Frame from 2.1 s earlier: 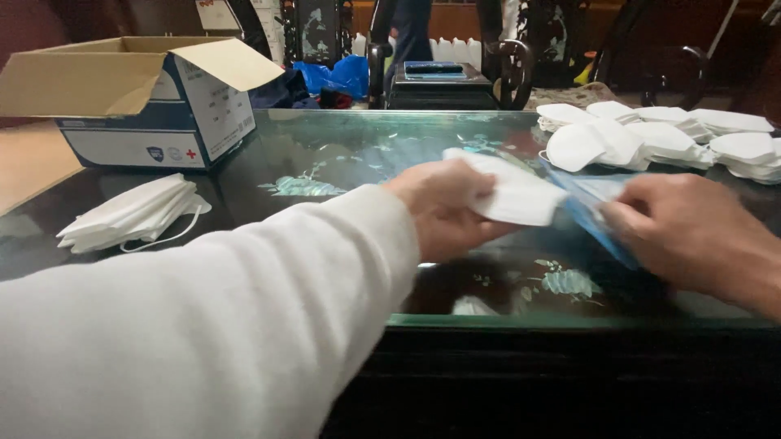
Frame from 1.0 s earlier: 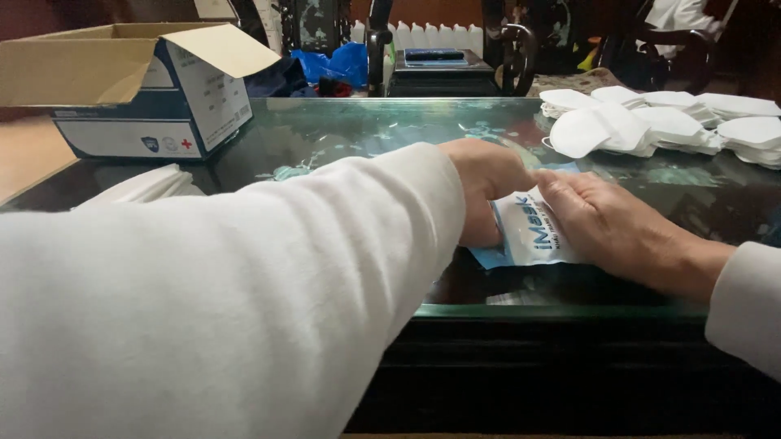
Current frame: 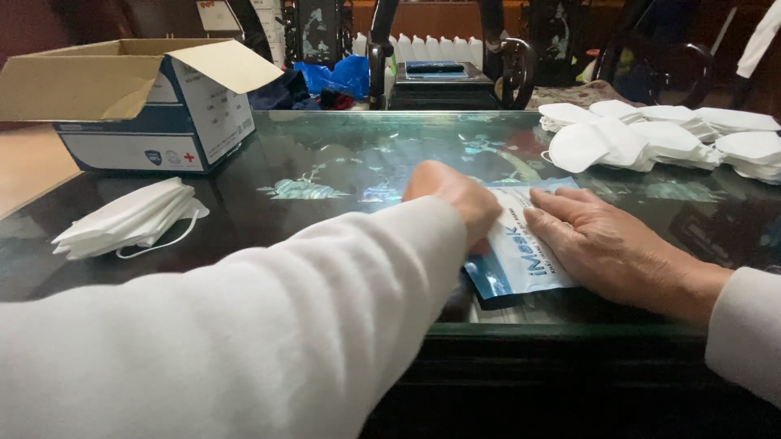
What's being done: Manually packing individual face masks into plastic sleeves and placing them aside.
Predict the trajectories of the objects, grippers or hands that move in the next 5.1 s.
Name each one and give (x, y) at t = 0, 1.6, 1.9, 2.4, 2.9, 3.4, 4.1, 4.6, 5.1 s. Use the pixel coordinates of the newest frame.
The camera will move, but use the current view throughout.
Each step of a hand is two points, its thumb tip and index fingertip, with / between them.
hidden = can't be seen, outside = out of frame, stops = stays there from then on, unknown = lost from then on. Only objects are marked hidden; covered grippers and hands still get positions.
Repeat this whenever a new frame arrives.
blue and white iMask plastic sleeve: (531, 238) (625, 242) (694, 232) (700, 231) (704, 246) (704, 246) (704, 246) (704, 246) (680, 219)
white folded face mask: hidden hidden hidden (126, 201) (415, 75) (460, 171) (476, 172) (461, 201) (457, 202)
left hand: (473, 206)/(475, 229) (420, 201)/(423, 200) (230, 163)/(227, 155) (148, 220)/(76, 210) (355, 91)/(352, 95) (450, 193)/(447, 203) (444, 197)/(457, 199) (452, 190)/(448, 184) (444, 194)/(450, 195)
right hand: (527, 212)/(525, 195) (633, 233)/(626, 214) (706, 223)/(701, 202) (710, 222)/(708, 194) (590, 145)/(564, 141) (470, 194)/(473, 195) (505, 162)/(469, 174) (479, 194)/(482, 193) (645, 228)/(684, 220)

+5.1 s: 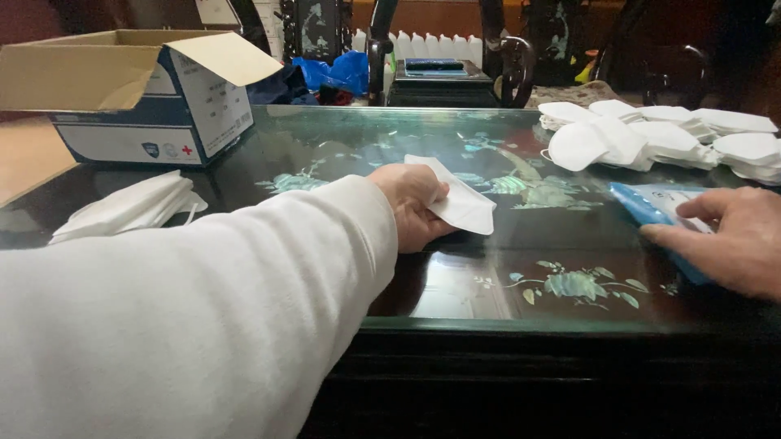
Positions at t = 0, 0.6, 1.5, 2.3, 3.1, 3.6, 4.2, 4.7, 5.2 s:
blue and white iMask plastic sleeve: (677, 217) (605, 214) (622, 243) (510, 237) (636, 243) (698, 227) (698, 226) (699, 225) (696, 249)
white folded face mask: (456, 198) (517, 190) (476, 208) hidden hidden hidden hidden hidden hidden
white folded face mask: hidden hidden hidden hidden hidden hidden (140, 198) (186, 90) (485, 106)
left hand: (443, 190)/(450, 190) (502, 179)/(515, 180) (489, 251)/(447, 227) (466, 232)/(461, 240) (417, 223)/(419, 214) (162, 175)/(130, 169) (158, 209)/(92, 184) (148, 103)/(166, 81) (460, 98)/(445, 118)
right hand: (643, 226)/(681, 219) (610, 207)/(615, 235) (489, 206)/(497, 228) (510, 198)/(510, 176) (645, 235)/(646, 231) (708, 214)/(718, 237) (713, 218)/(718, 197) (708, 221)/(731, 189) (550, 96)/(519, 133)

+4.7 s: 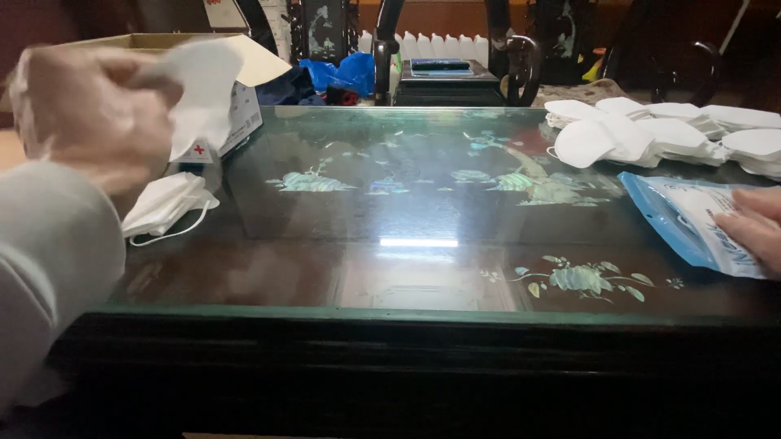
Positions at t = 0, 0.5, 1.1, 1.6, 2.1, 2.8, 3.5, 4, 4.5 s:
blue and white iMask plastic sleeve: (705, 222) (695, 242) hidden hidden hidden hidden (625, 205) (540, 192) (507, 219)
white folded face mask: (198, 91) (486, 103) (479, 173) (475, 167) (472, 148) (468, 192) (521, 177) (520, 202) (472, 211)
left hand: (161, 104)/(178, 82) (461, 96)/(447, 116) (461, 188)/(461, 195) (455, 186)/(459, 193) (461, 192)/(469, 193) (457, 189)/(467, 182) (502, 170)/(509, 173) (506, 200)/(514, 193) (461, 185)/(492, 180)
right hand: (714, 218)/(738, 186) (549, 93)/(520, 130) (483, 175)/(485, 185) (473, 173)/(478, 186) (489, 192)/(474, 196) (516, 167)/(519, 169) (639, 201)/(647, 216) (549, 188)/(547, 206) (489, 183)/(513, 225)

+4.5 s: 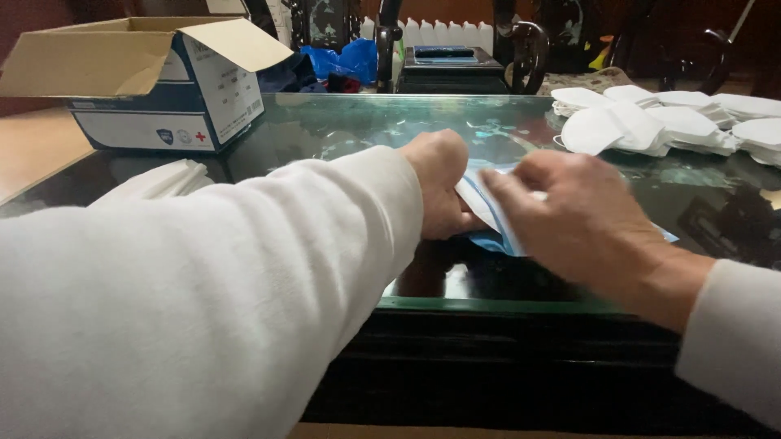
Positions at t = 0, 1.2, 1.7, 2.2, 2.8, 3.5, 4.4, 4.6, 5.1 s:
blue and white iMask plastic sleeve: (512, 210) (542, 218) (737, 207) (735, 208) (732, 208) (740, 192) stops
white folded face mask: hidden hidden hidden hidden (134, 185) (381, 124) (469, 153) (474, 146) (478, 171)
left hand: (465, 175)/(498, 170) (425, 196)/(440, 215) (436, 186)/(437, 193) (215, 183)/(218, 178) (145, 202)/(95, 204) (353, 105)/(352, 112) (460, 175)/(454, 184) (455, 181)/(459, 187) (452, 180)/(472, 182)
right hand: (495, 173)/(518, 216) (555, 204)/(556, 226) (736, 206)/(737, 189) (731, 200)/(734, 211) (731, 196)/(731, 220) (701, 119)/(684, 131) (469, 175)/(477, 181) (476, 177)/(479, 178) (490, 176)/(480, 176)

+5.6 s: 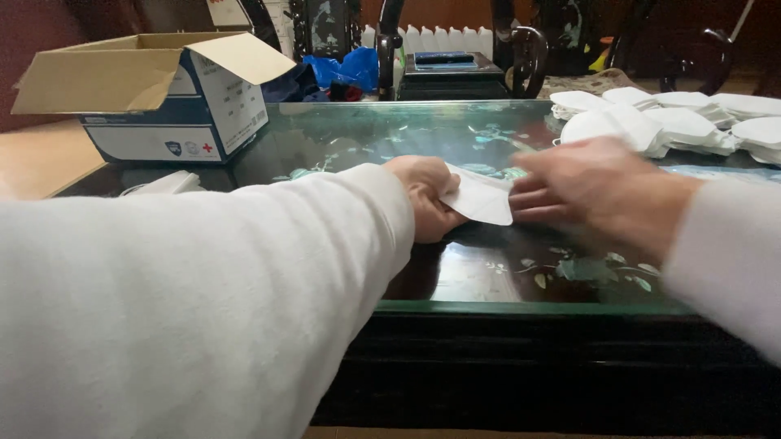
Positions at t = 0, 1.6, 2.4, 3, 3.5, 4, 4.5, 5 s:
blue and white iMask plastic sleeve: (726, 177) (519, 214) (529, 222) (565, 219) (662, 215) (725, 213) (717, 228) (717, 228)
white folded face mask: (476, 195) (463, 209) hidden hidden hidden hidden hidden hidden
white folded face mask: hidden hidden hidden hidden hidden (140, 196) (401, 92) (470, 165)
left hand: (461, 185)/(477, 182) (463, 173)/(499, 175) (510, 209)/(508, 234) (481, 196)/(458, 200) (143, 193)/(100, 203) (148, 217)/(95, 207) (353, 100)/(354, 105) (448, 165)/(445, 182)
right hand: (520, 162)/(521, 169) (520, 158)/(537, 193) (529, 193)/(529, 167) (575, 211)/(563, 193) unknown

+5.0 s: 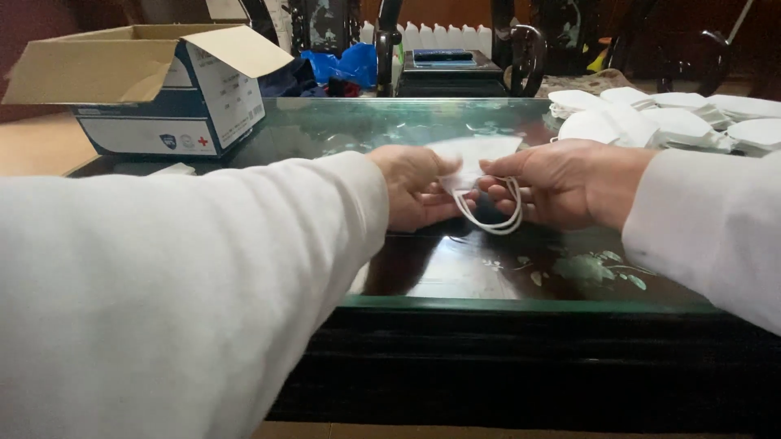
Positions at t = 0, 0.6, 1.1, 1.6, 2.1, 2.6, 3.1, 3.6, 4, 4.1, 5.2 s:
blue and white iMask plastic sleeve: (713, 222) (713, 222) (713, 222) (713, 222) (715, 206) (565, 198) (522, 215) (531, 221) (524, 227) (530, 228) (726, 214)
white folded face mask: (471, 160) (466, 143) (472, 176) (463, 185) (471, 190) (529, 189) (473, 206) hidden hidden hidden hidden
left hand: (449, 159)/(446, 177) (457, 185)/(452, 184) (450, 171)/(465, 171) (445, 184)/(459, 182) (455, 180)/(451, 178) (518, 183)/(524, 186) (476, 170)/(504, 171) (528, 192)/(514, 206) (474, 227)/(494, 214) (499, 215)/(478, 205) (251, 153)/(243, 155)
right hand: (482, 169)/(482, 173) (480, 179)/(478, 181) (490, 180)/(477, 184) (633, 158)/(663, 146) (699, 211)/(716, 219) (578, 177)/(582, 204) (519, 156)/(534, 198) (544, 184)/(545, 160) (531, 200)/(525, 176) (524, 207)/(520, 180) (746, 209)/(746, 187)

